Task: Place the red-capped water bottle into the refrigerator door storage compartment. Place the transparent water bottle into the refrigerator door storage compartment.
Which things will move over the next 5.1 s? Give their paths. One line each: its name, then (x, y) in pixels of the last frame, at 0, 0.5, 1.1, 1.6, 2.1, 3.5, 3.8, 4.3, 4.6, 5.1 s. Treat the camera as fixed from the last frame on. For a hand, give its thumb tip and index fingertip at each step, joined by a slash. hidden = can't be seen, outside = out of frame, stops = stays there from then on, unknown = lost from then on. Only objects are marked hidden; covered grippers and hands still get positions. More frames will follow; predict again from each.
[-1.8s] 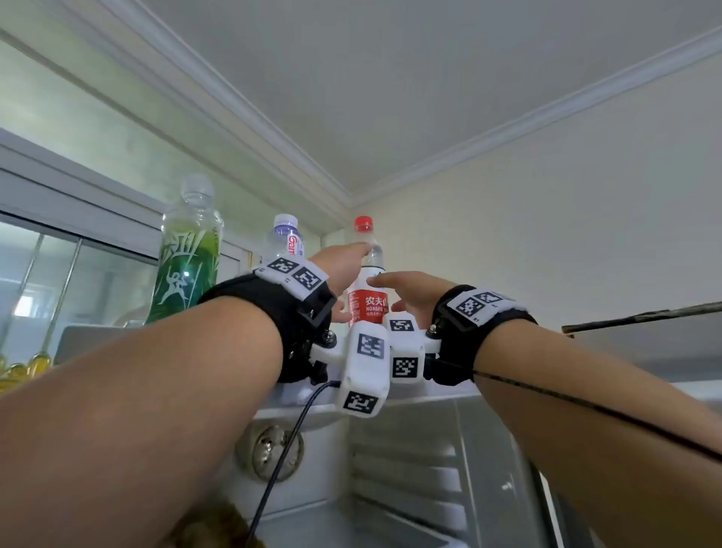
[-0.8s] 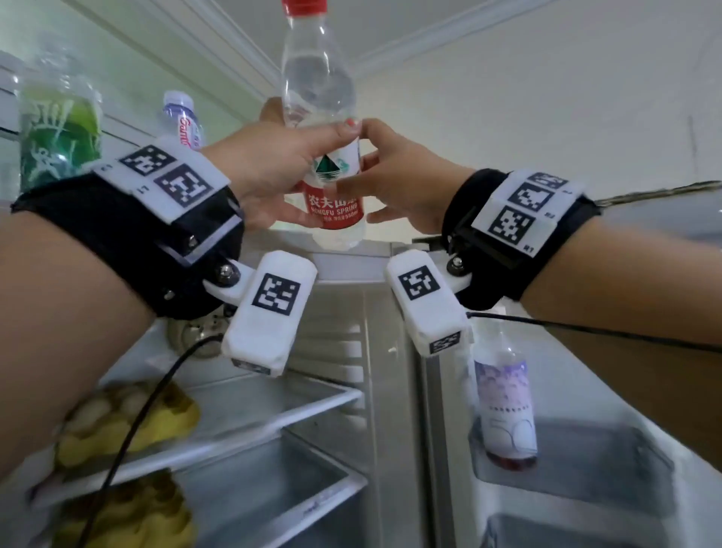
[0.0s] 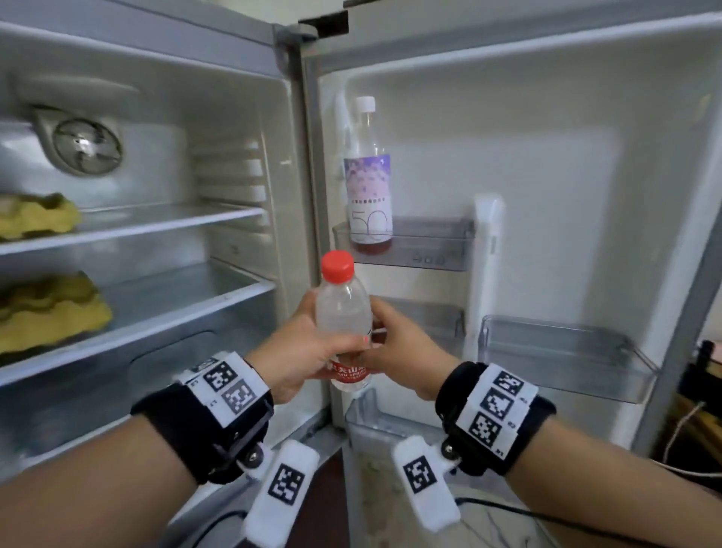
red-capped water bottle: (344, 322) (390, 390) (406, 388) (390, 343) stops
transparent white-capped Ganten water bottle: outside outside outside outside outside outside outside outside outside (402, 118)
left hand: (371, 344)/(351, 297) (401, 397)/(387, 365) (396, 374)/(397, 358) (386, 364)/(394, 356) (280, 221)/(293, 214) outside outside outside outside (406, 73)/(394, 68)
right hand: (343, 362)/(345, 313) (380, 418)/(383, 378) (391, 410)/(405, 386) (403, 385)/(420, 384) (271, 223)/(267, 220) outside outside outside (232, 15)/outside (387, 134)/(409, 67)

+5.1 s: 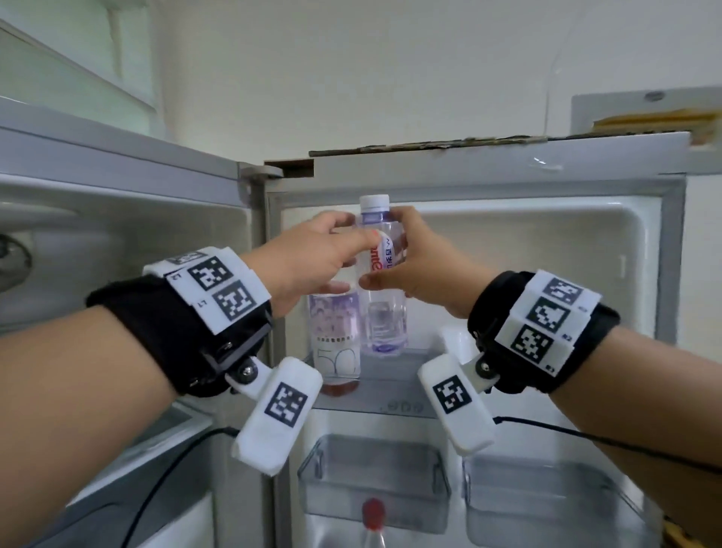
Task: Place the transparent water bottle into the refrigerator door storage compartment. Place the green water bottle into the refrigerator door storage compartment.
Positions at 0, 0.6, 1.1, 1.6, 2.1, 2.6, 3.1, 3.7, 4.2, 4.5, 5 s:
transparent white-capped Ganten water bottle: (381, 277) (330, 294) stops
green-labeled water bottle: outside outside outside outside outside outside outside (165, 42) (414, 175) (505, 259) (508, 396)
left hand: (382, 232)/(364, 219) (359, 232)/(357, 230) (159, 114)/(167, 122) outside outside outside outside (186, 125)/(126, 30) (432, 222)/(376, 175) (522, 303)/(468, 255) (494, 390)/(480, 367)
right hand: (361, 280)/(377, 217) (359, 272)/(403, 210) (148, 114)/(177, 108) outside outside outside outside (154, 59)/(202, 65) (399, 186)/(412, 173) (477, 262)/(489, 236) (482, 393)/(505, 365)

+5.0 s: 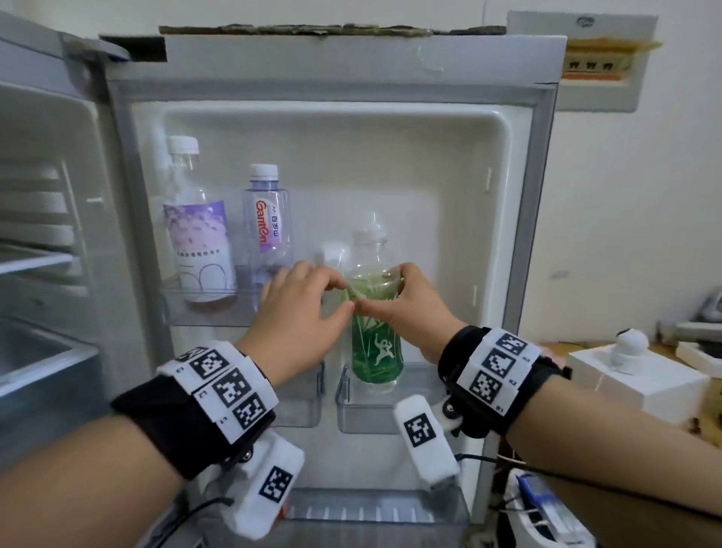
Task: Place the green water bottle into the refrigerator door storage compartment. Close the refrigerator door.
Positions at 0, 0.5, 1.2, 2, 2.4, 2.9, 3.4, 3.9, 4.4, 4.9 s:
green-labeled water bottle: (373, 305) (372, 334) (355, 363) (355, 363) hidden hidden hidden hidden hidden hidden
refrigerator door: (333, 299) (333, 299) (333, 299) (271, 433) outside hidden outside outside outside outside
left hand: (353, 298)/(346, 279) (347, 294)/(344, 285) (317, 318)/(310, 291) outside/(286, 472) unknown
right hand: (347, 302)/(379, 278) (347, 331)/(383, 302) (373, 296)/(394, 249) (457, 431)/(708, 255) unknown

